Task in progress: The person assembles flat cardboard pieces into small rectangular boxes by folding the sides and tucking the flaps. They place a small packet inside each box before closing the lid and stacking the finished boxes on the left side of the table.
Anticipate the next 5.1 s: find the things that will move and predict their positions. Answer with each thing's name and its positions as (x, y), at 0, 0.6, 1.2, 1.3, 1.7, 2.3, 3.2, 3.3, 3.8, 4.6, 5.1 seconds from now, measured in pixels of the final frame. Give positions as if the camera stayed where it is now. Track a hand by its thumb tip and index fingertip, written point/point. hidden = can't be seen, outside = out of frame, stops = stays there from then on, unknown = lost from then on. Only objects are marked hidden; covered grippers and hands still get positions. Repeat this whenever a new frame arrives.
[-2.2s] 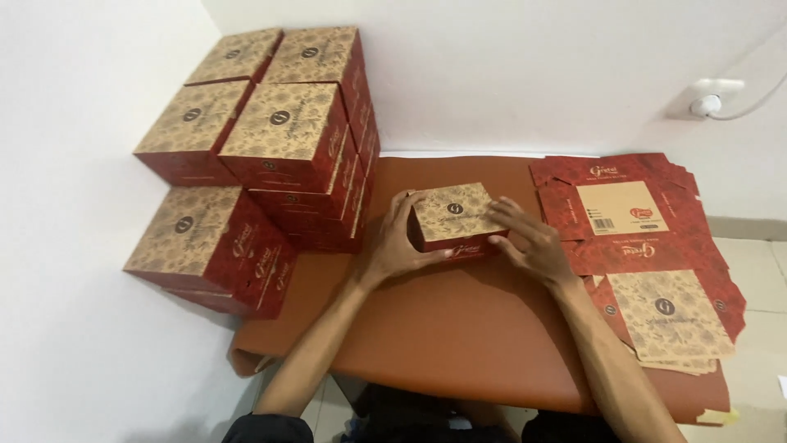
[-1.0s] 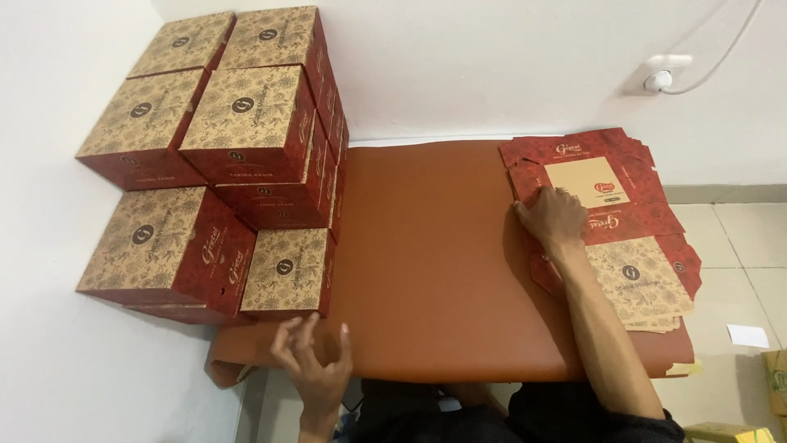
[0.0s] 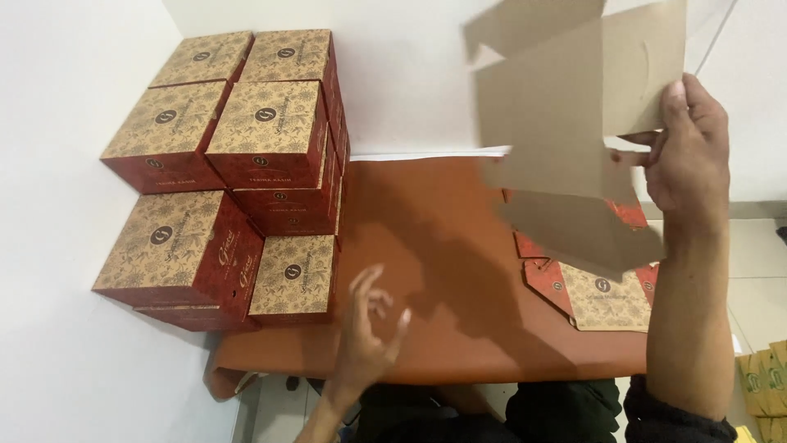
red and tan foldable cardboard box blank: (568, 129) (435, 184) (436, 178) (443, 177) (450, 176) (445, 184) (450, 184) (448, 183) (447, 183) (452, 181) (457, 185)
left hand: (407, 312)/(381, 269) (415, 231)/(389, 203) (409, 217)/(388, 192) (406, 212)/(389, 188) (434, 217)/(422, 197) (430, 243)/(431, 229) (441, 251)/(436, 236) (435, 246)/(433, 234) (422, 219)/(389, 191) (443, 244)/(428, 221) (425, 209)/(421, 207)
right hand: (673, 82)/(640, 82) (492, 172)/(502, 155) (459, 213)/(477, 191) (463, 216)/(479, 190) (462, 217)/(463, 198) (472, 243)/(462, 225) (465, 257)/(475, 237) (459, 249)/(472, 235) (460, 222)/(483, 185) (469, 215)/(476, 199) (483, 230)/(480, 208)

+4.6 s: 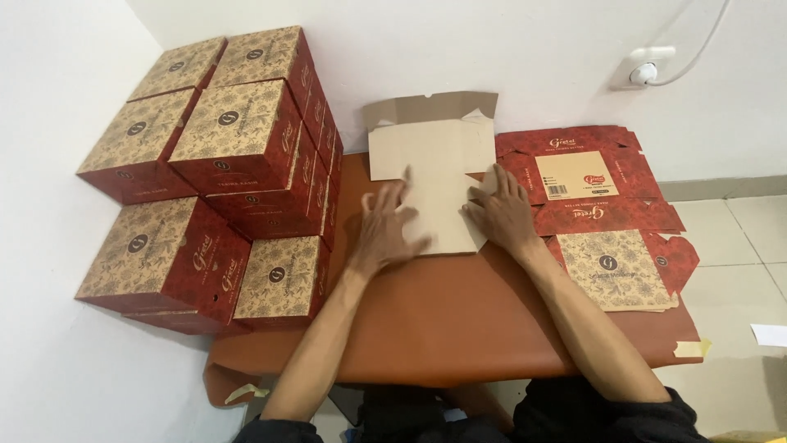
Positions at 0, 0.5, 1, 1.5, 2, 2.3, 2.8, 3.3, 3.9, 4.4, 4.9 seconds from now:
red and tan foldable cardboard box blank: (433, 175) (430, 179) (442, 194) (433, 191) (428, 201) (429, 213) (427, 250) (432, 240) (440, 218) stops
left hand: (432, 242)/(418, 218) (409, 205)/(404, 204) (420, 213)/(380, 170) (397, 206)/(382, 190) (426, 230)/(425, 208) (430, 225)/(404, 216) (416, 265)/(432, 216) (421, 221)/(436, 203) (448, 259)/(446, 230) (400, 212)/(396, 201) (390, 207)/(389, 207)
right hand: (464, 209)/(473, 192) (472, 226)/(472, 202) (485, 182)/(489, 174) (484, 198)/(484, 186) (464, 225)/(459, 208) (441, 242)/(445, 242) (454, 224)/(458, 211) (453, 211)/(459, 182) (483, 202)/(483, 193) (455, 226)/(450, 212) (448, 233)/(447, 213)

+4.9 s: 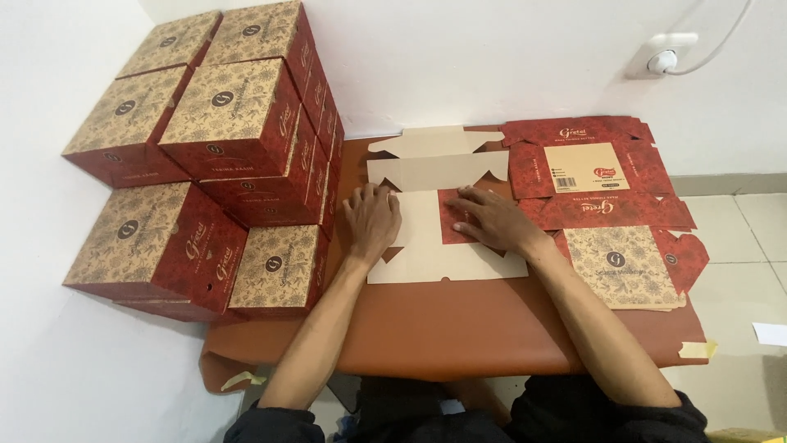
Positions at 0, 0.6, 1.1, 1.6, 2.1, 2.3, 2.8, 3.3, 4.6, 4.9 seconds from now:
red and tan foldable cardboard box blank: (439, 207) (441, 207) (440, 206) (433, 214) (444, 209) (467, 203) (473, 195) (499, 186) (489, 191) (483, 189)
left hand: (392, 196)/(391, 196) (425, 225)/(432, 210) (441, 245)/(427, 197) (397, 244)/(416, 198) (408, 222)/(416, 182) (415, 225)/(421, 187) (421, 257)/(428, 218) (418, 239)/(430, 216) (444, 227)/(442, 204) (433, 218)/(429, 198)
right hand: (452, 225)/(451, 203) (454, 221)/(448, 206) (462, 208)/(460, 177) (485, 180)/(494, 155) (503, 171)/(504, 164) (536, 165)/(537, 163) (489, 216)/(480, 204) (481, 198)/(474, 194) (452, 226)/(446, 195) (491, 256)/(476, 194)

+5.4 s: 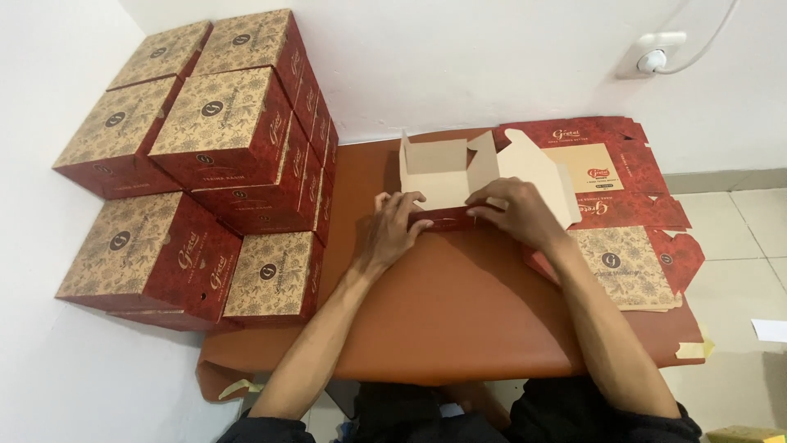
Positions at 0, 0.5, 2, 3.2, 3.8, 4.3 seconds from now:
red and tan foldable cardboard box blank: (473, 185) (459, 183) (409, 191) (414, 196) (418, 194) (421, 192)
left hand: (425, 222)/(422, 199) (429, 224)/(427, 206) (422, 220)/(419, 211) (434, 223)/(438, 200) (396, 221)/(417, 220) (405, 242)/(409, 235)
right hand: (471, 214)/(466, 206) (450, 223)/(452, 210) (443, 244)/(437, 227) (444, 228)/(451, 214) (457, 221)/(466, 207) (452, 218)/(461, 202)

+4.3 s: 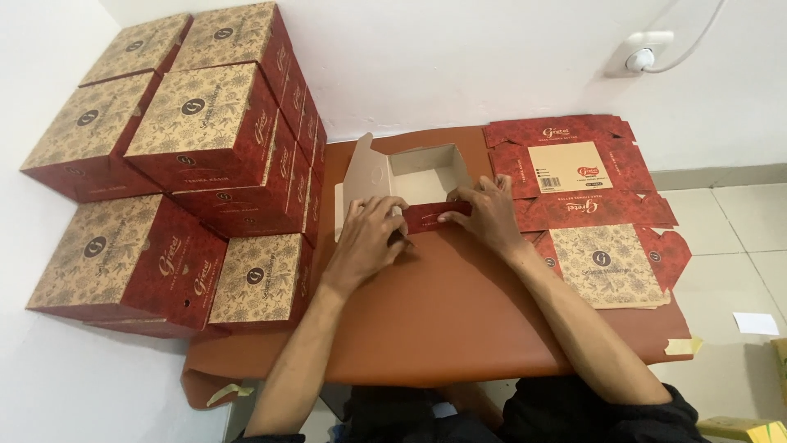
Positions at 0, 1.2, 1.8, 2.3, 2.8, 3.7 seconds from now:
red and tan foldable cardboard box blank: (413, 192) (426, 210) (422, 233) (429, 203) (428, 204) (427, 219)
left hand: (397, 242)/(401, 236) (382, 229)/(403, 236) (372, 193)/(368, 184) (363, 193)/(368, 174) (387, 212)/(389, 180) (410, 254)/(410, 192)
right hand: (444, 217)/(453, 201) (477, 174)/(469, 162) (485, 174)/(489, 178) (484, 176)/(487, 165) (468, 200)/(467, 159) (451, 244)/(436, 195)

